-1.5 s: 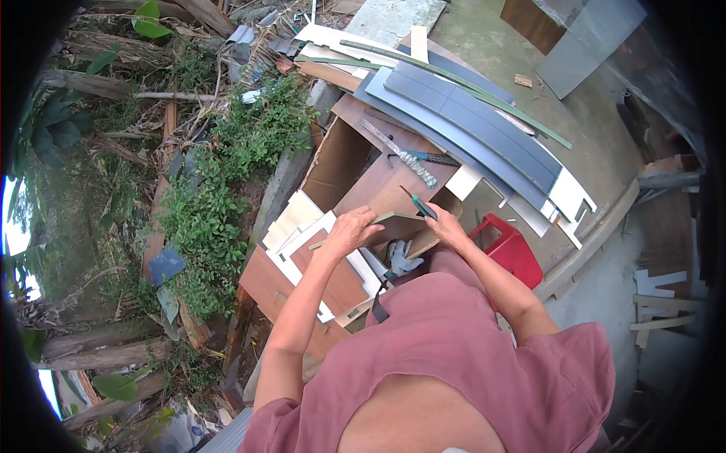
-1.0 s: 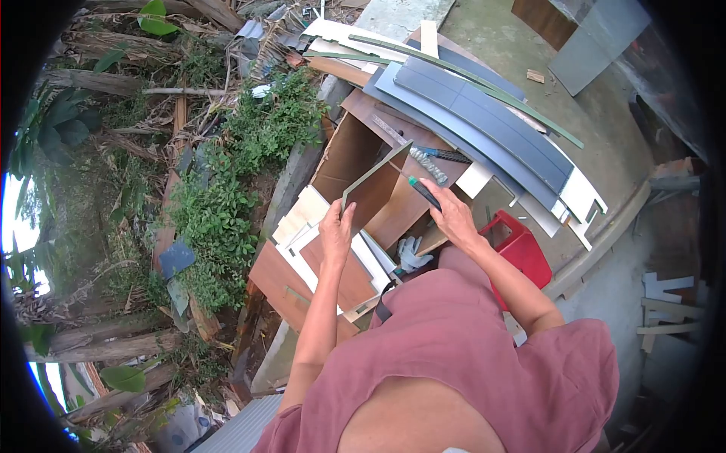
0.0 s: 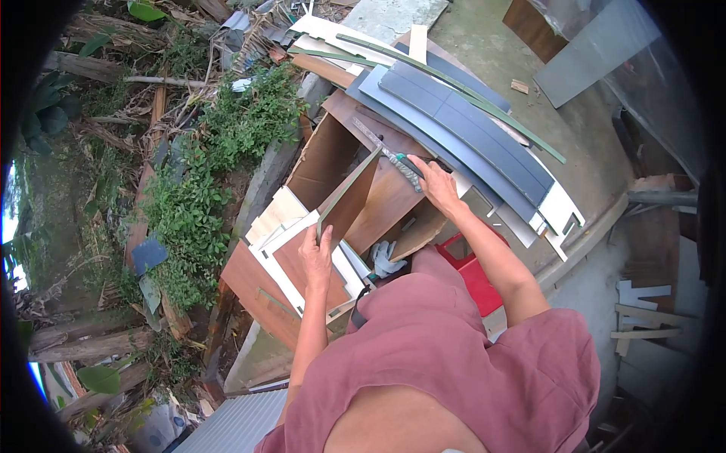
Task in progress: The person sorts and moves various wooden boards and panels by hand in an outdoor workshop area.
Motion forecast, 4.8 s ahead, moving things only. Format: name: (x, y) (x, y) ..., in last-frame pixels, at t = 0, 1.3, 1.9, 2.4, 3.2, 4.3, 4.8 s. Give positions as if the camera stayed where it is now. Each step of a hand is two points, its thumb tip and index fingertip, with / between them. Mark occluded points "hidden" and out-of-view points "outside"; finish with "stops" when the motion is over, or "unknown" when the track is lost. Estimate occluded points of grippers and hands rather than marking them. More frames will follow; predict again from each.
green and black utility knife: (405, 163) (372, 176) (325, 167) (338, 187) (386, 246) (372, 281) (367, 279)
golden-brown woodgrain panel: (349, 202) (331, 225) (292, 246) (286, 248) (268, 256) (268, 301) (267, 296)
left hand: (329, 229)/(322, 224) (303, 261)/(304, 259) (262, 296)/(263, 286) (251, 298)/(249, 287) (238, 313)/(244, 300) (263, 330)/(270, 326) (275, 327)/(273, 334)
right hand: (422, 181)/(413, 157) (380, 190)/(376, 172) (334, 186)/(333, 170) (347, 202)/(344, 188) (398, 252)/(397, 247) (378, 291)/(385, 288) (371, 288)/(377, 286)

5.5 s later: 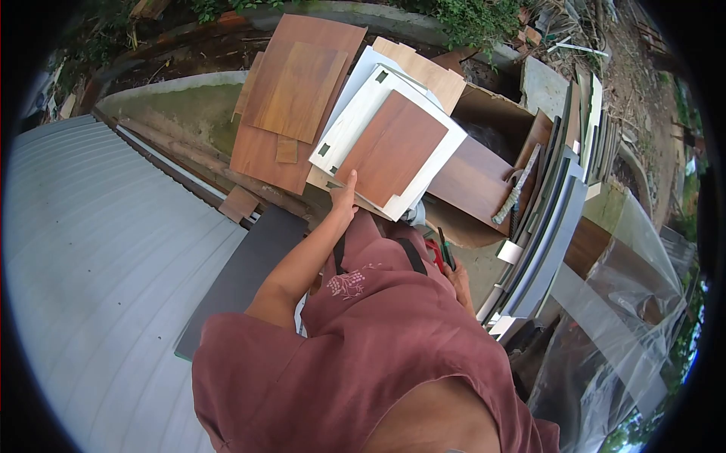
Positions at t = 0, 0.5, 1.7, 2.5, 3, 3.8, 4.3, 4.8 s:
green and black utility knife: (446, 250) (470, 248) (481, 236) (486, 235) (531, 244) (559, 250) (548, 231) (544, 241)
reddish-brown woodgrain panel: (391, 148) (400, 155) (388, 154) (400, 161) (549, 212) (575, 259) (581, 284) (562, 252)
left hand: (358, 171)/(350, 187) (384, 198)/(355, 166) (349, 176)/(343, 181) (348, 177)/(339, 165) (528, 207)/(522, 188) (552, 257)/(562, 241) (555, 280)/(561, 259) (554, 295)/(558, 272)
right hand: (445, 264)/(446, 258) (468, 260)/(468, 253) (482, 249)/(483, 239) (487, 247)/(489, 237) (524, 257)/(533, 242) (550, 268)/(567, 254) (540, 245)/(548, 233) (560, 231)/(555, 220)

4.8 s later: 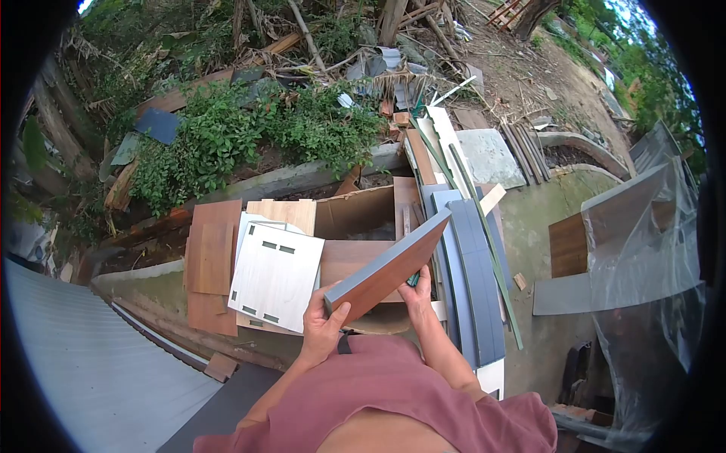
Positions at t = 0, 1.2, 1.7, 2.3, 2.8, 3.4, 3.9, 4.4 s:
green and black utility knife: (414, 277) (410, 236) (403, 243) (431, 232) (406, 261) (444, 237) (410, 286) (434, 247)
reddish-brown woodgrain panel: (386, 270) (374, 241) (373, 246) (366, 263) (345, 241) (333, 241) (348, 246) (353, 267)
left hand: (346, 305)/(340, 284) (369, 260)/(361, 252) (367, 264)/(359, 254) (357, 268)/(350, 257) (326, 258)/(318, 241) (257, 240)/(267, 230) (283, 253)/(294, 248) (289, 262)/(299, 257)
right hand: (424, 257)/(412, 252) (419, 255)/(418, 227) (428, 263)/(414, 239) (436, 250)/(435, 235) (416, 277)/(414, 263) (434, 264)/(449, 237) (410, 296)/(413, 278) (423, 266)/(427, 244)

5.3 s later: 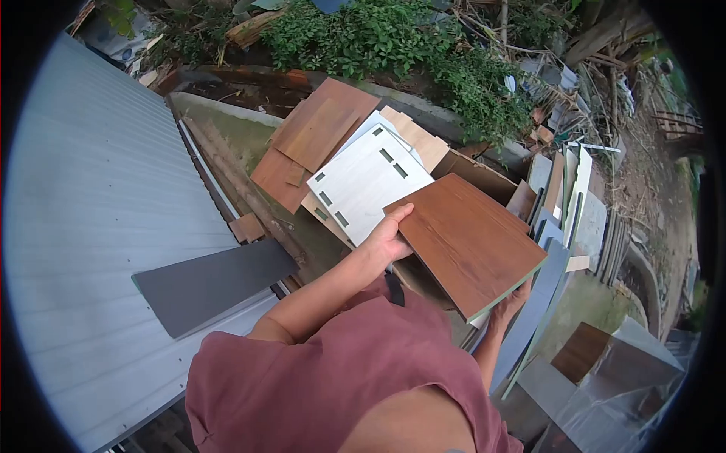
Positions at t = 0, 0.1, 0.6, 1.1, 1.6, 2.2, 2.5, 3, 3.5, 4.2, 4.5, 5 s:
green and black utility knife: (495, 260) (490, 259) (464, 253) (423, 281) (412, 259) (397, 210) (411, 231) (428, 250) (504, 248) (513, 231) (505, 221) (448, 250)
reddish-brown woodgrain panel: (465, 243) (455, 239) (348, 159) (313, 126) stops
whitish wood panel with slots: (368, 185) (368, 185) (368, 185) (368, 185) (368, 185) (366, 167) (388, 172) (508, 200) (559, 249) (528, 235) (512, 229) (509, 228)
left hand: (411, 204)/(420, 205) (401, 203)/(409, 203) (301, 173)/(311, 173) (303, 142)/(311, 138) (314, 149)/(332, 153) (318, 165)/(314, 176) (327, 172)/(333, 175) (455, 181)/(450, 176) (498, 231)/(498, 215) (449, 212)/(447, 197) (434, 192)/(429, 185) (430, 188)/(425, 184)
right hand: (507, 270)/(519, 258) (502, 265)/(516, 251) (475, 239)/(474, 239) (427, 273)/(426, 277) (413, 251)/(418, 250) (383, 217)/(385, 221) (405, 224)/(403, 225) (418, 246)/(415, 248) (500, 276)/(513, 259) (510, 250)/(518, 244) (499, 233)/(498, 234) (444, 257)/(442, 265)

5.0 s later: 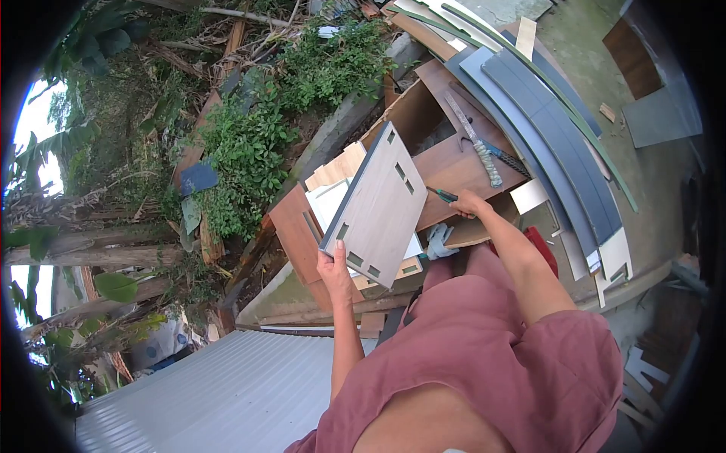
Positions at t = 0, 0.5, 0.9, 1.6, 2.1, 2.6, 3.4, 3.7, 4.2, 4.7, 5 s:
green and black utility knife: (446, 197) (461, 198) (486, 193) (504, 174) (467, 199) (503, 158) (444, 247) (459, 230) (456, 238) (453, 247) (465, 263)
whitish wood panel with slots: (379, 207) (393, 208) (401, 193) (450, 198) (445, 178) (423, 184) (382, 198) (350, 224) (251, 330) (277, 294) (297, 264)
left hand: (338, 241)/(339, 237) (375, 232)/(343, 201) (372, 168)/(347, 151) (435, 214)/(435, 197) (417, 206)/(411, 198) (391, 220)/(383, 214) (354, 231)/(354, 226) (318, 250)/(325, 246) (247, 361)/(253, 354) (269, 336)/(275, 326) (282, 304)/(290, 295)
right hand: (450, 205)/(458, 210) (464, 213)/(464, 211) (481, 210)/(481, 199) (502, 195)/(519, 167) (484, 229)/(477, 192) (504, 173)/(503, 155) (450, 256)/(442, 247) (464, 239)/(459, 231) (461, 247)/(457, 237) (457, 256)/(455, 242) (469, 275)/(470, 259)

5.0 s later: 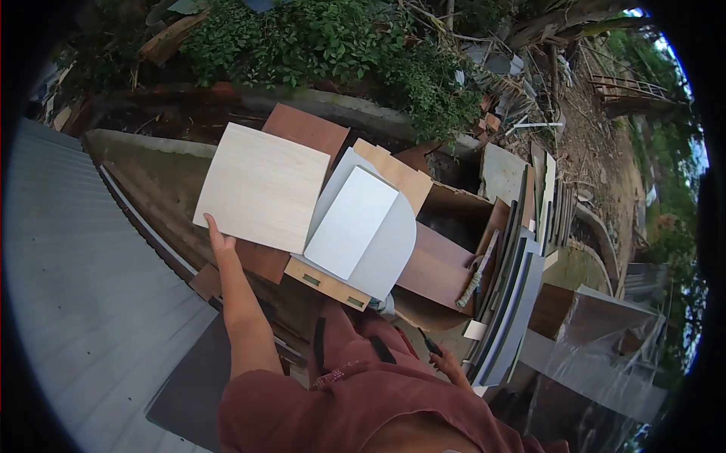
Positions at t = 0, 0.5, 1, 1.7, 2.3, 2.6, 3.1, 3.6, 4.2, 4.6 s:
green and black utility knife: (431, 344) (416, 331) (404, 329) (405, 333) (325, 144) (286, 142) (303, 169) (307, 183) (447, 245) (474, 242)
whitish wood panel with slots: (263, 188) (273, 192) (267, 191) (259, 189) (268, 188) (264, 190) (275, 210) (289, 223) (392, 266) (430, 276)
left hand: (205, 213)/(215, 207) (207, 199)/(219, 204) (218, 200)/(216, 211) (226, 212)/(223, 217) (234, 214)/(227, 214) (231, 217)/(230, 216) (250, 238)/(250, 236) (245, 244)/(245, 245) (349, 281)/(352, 276) (405, 294)/(400, 296)
right hand: (432, 355)/(433, 343) (417, 341)/(420, 329) (406, 337)/(408, 325) (407, 342)/(410, 330) (322, 157)/(330, 159) (284, 155)/(295, 147) (308, 180)/(317, 171) (314, 197)/(326, 192) (440, 254)/(445, 261) (468, 250)/(472, 249)

